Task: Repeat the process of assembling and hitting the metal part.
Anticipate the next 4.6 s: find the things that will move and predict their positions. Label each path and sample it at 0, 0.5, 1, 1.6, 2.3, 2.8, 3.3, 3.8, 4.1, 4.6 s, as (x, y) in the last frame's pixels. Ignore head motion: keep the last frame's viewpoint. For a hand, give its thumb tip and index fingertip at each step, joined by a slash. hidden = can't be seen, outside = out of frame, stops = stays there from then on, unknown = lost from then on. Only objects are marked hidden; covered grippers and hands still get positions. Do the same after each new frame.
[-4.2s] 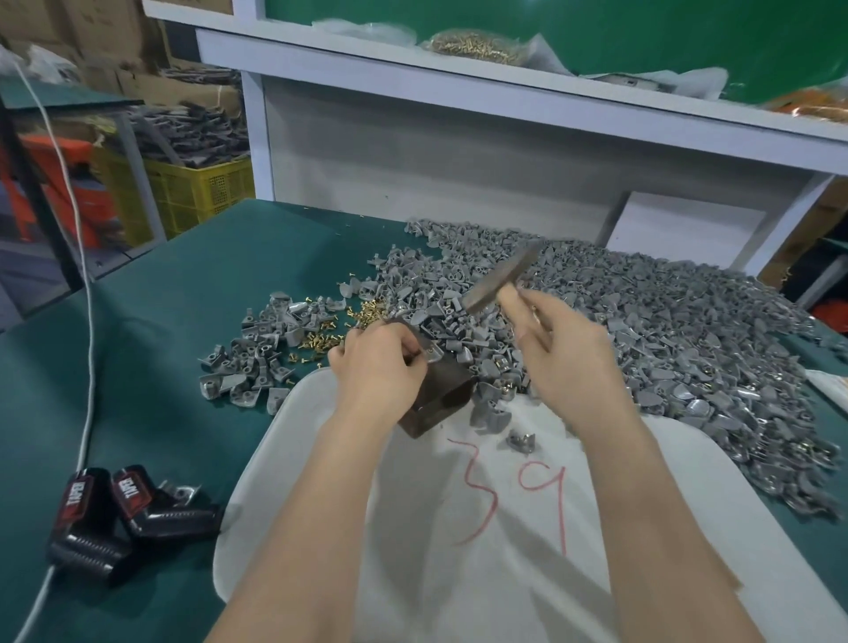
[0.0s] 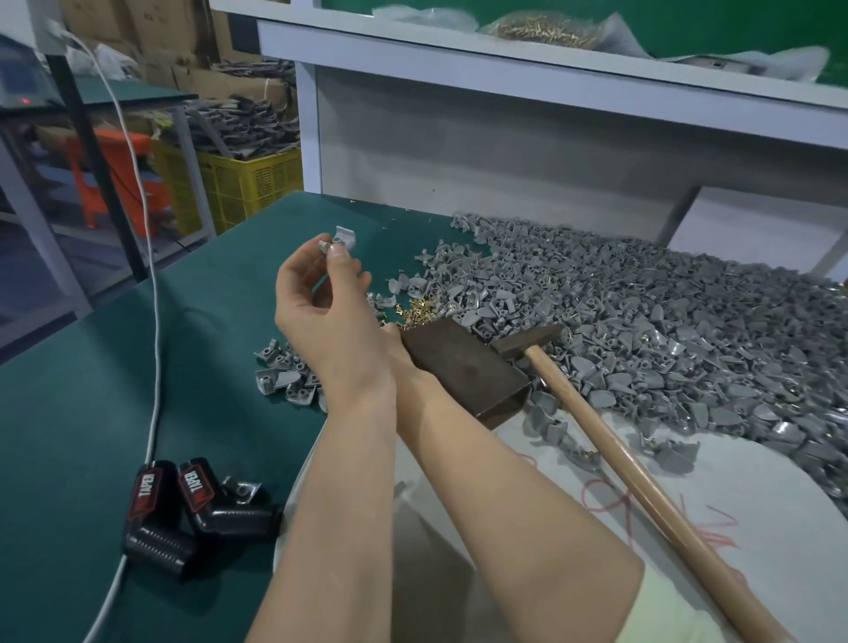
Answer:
wooden-handled hammer: (553, 374) (553, 374) (553, 374) hidden hidden hidden (555, 375) (562, 331) (512, 307) (498, 310)
small grey metal bracket: (341, 240) (321, 243) (339, 245) (483, 355) stops
left hand: (335, 251)/(336, 244) (314, 256)/(316, 248) (333, 255)/(332, 251) (473, 348)/(475, 349) (467, 347)/(470, 342) (457, 348)/(476, 349) (470, 346)/(474, 349) (470, 347)/(472, 352) (470, 346)/(474, 352) (470, 346)/(471, 360)

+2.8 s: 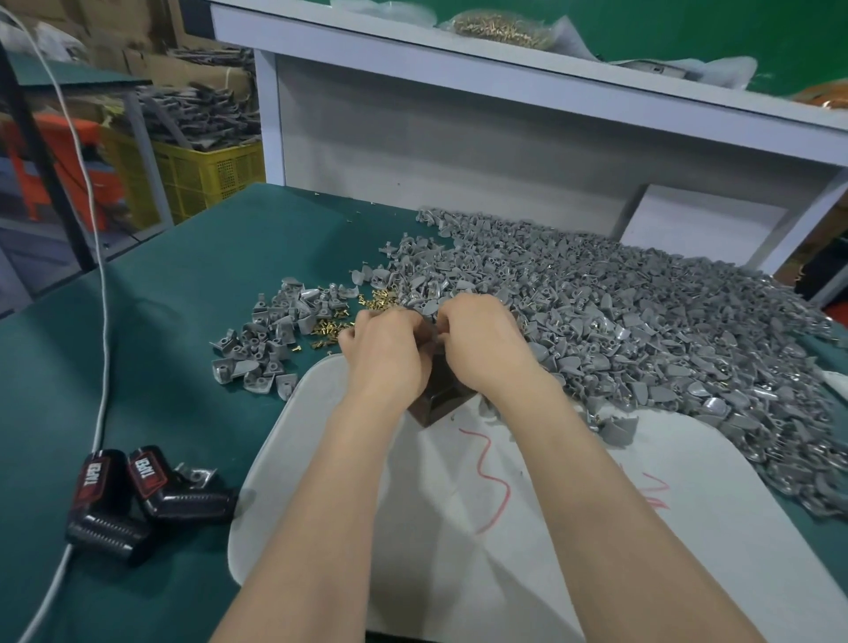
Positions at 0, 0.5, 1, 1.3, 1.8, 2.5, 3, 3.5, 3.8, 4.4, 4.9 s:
wooden-handled hammer: hidden (506, 356) (510, 312) (466, 291) (452, 294) (464, 284) (506, 300) (511, 328) (526, 356) stops
small grey metal bracket: (435, 338) (440, 341) (440, 341) (439, 340) (436, 337) (441, 340) (440, 340) (304, 272) (245, 263) (262, 254) (438, 290)
left hand: (416, 334)/(435, 335) (428, 333)/(432, 335) (429, 333)/(430, 338) (428, 332)/(432, 337) (428, 332)/(428, 345) (426, 333)/(430, 339) (426, 333)/(430, 342) (305, 283)/(307, 285) (250, 280)/(254, 283) (264, 270)/(265, 269) (424, 289)/(427, 290)
right hand: (453, 328)/(441, 325) (498, 327)/(504, 337) (508, 334)/(496, 282) (443, 334)/(443, 331) (441, 324)/(438, 321) (449, 311)/(442, 302) (502, 321)/(497, 264) (505, 317)/(517, 316) (333, 318)/(326, 304) (315, 310)/(319, 310) (452, 307)/(449, 303)

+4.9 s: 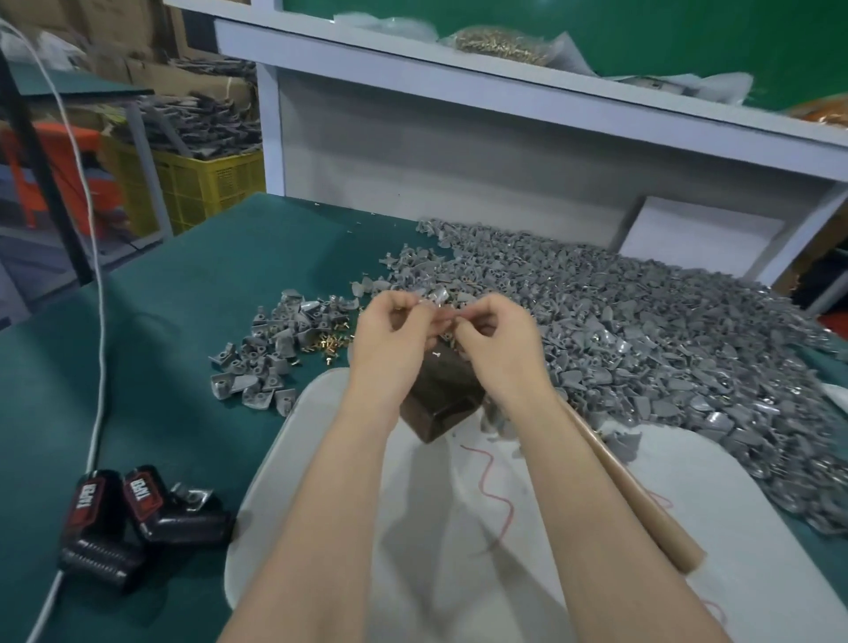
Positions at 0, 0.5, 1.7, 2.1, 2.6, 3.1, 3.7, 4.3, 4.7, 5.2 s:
wooden-handled hammer: (570, 414) (570, 414) (570, 414) (570, 414) (570, 414) (570, 414) (516, 364) (514, 352) (536, 312) (501, 351)
small grey metal bracket: (439, 305) (435, 342) (453, 360) (451, 362) (449, 360) (449, 361) (452, 361) (443, 357) stops
left hand: (425, 304)/(428, 305) (393, 303)/(393, 303) (439, 349)/(444, 351) (441, 348)/(444, 354) (434, 351)/(446, 353) (435, 349)/(442, 353) (439, 351)/(443, 358) (426, 347)/(434, 354) stops
right hand: (453, 321)/(450, 317) (439, 343)/(433, 335) (489, 332)/(486, 331) (453, 354)/(451, 356) (452, 350)/(450, 357) (452, 351)/(455, 359) (512, 378)/(527, 377) (513, 362)/(495, 313) (537, 337)/(533, 284) (509, 363)/(492, 315)

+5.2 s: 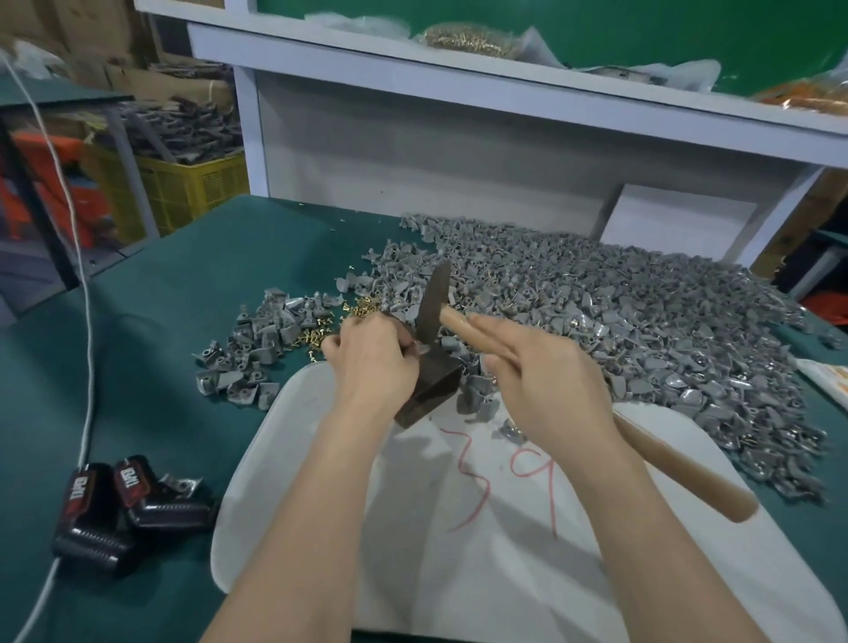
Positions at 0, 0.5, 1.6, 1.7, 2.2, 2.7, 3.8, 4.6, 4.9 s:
wooden-handled hammer: (472, 334) (496, 346) stops
small grey metal bracket: hidden hidden (314, 284) (342, 275) (295, 266) (279, 259) (422, 343) stops
left hand: (404, 338)/(412, 343) (416, 324)/(423, 327) (307, 272)/(297, 243) (331, 268)/(329, 254) (283, 272)/(290, 265) (264, 268)/(266, 262) (414, 336)/(420, 340) (409, 337)/(419, 341) (405, 339)/(418, 344)
right hand: (485, 347)/(467, 302) (484, 324)/(490, 307) (316, 277)/(315, 284) (343, 276)/(350, 274) (328, 321)/(316, 324) (277, 318)/(284, 292) (425, 339)/(419, 340) (429, 339)/(426, 344) (427, 338)/(426, 345)

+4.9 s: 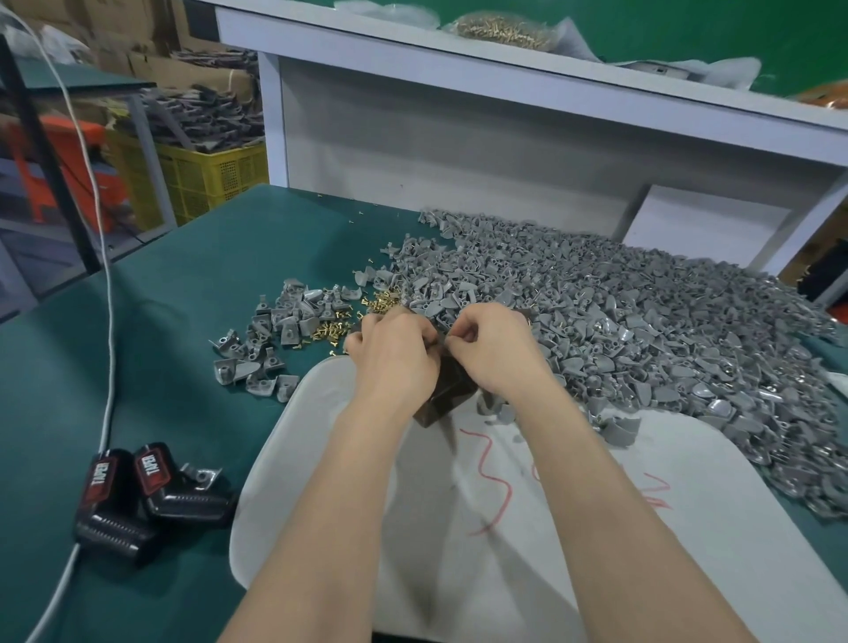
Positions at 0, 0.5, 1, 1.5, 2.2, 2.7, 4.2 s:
wooden-handled hammer: (520, 351) (521, 349) (522, 346) (485, 328) (499, 325) (526, 322) hidden
left hand: (426, 336)/(439, 342) (431, 333)/(440, 340) (437, 336)/(438, 341) (426, 333)/(428, 344) (422, 338)/(428, 349) (423, 330)/(431, 341) (377, 259)/(379, 235)
right hand: (449, 336)/(448, 343) (446, 337)/(440, 338) (523, 360)/(537, 357) (503, 345)/(472, 286) (514, 346)/(495, 287) (529, 341)/(524, 304) (391, 271)/(391, 257)

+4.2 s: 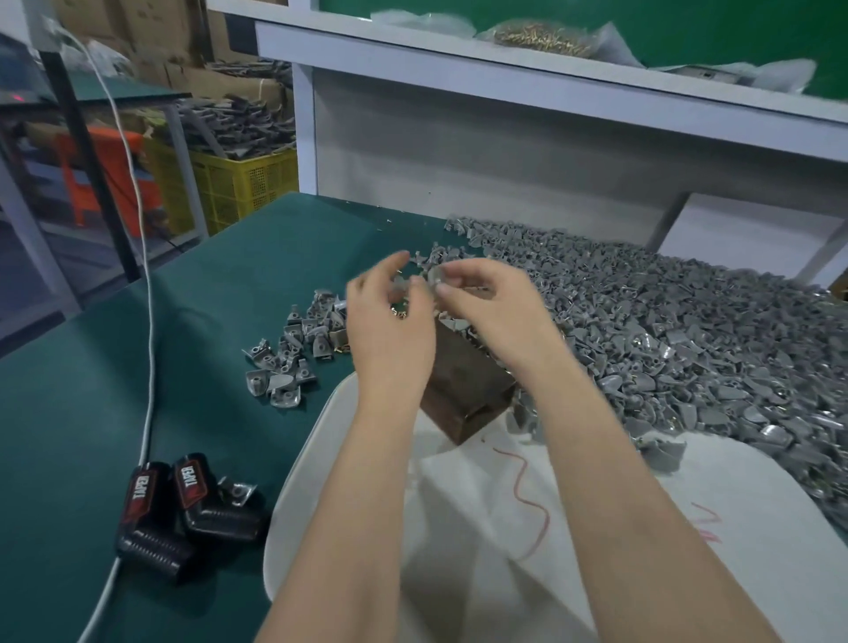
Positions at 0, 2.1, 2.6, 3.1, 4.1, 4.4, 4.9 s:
small grey metal bracket: (433, 278) (344, 256) (337, 257) (357, 257) (471, 353) (471, 352) (477, 357)
left hand: (415, 273)/(416, 249) (340, 260)/(332, 263) (329, 263)/(323, 266) (350, 262)/(344, 262) (455, 347)/(469, 349) (443, 354)/(461, 350) (461, 348)/(468, 353)

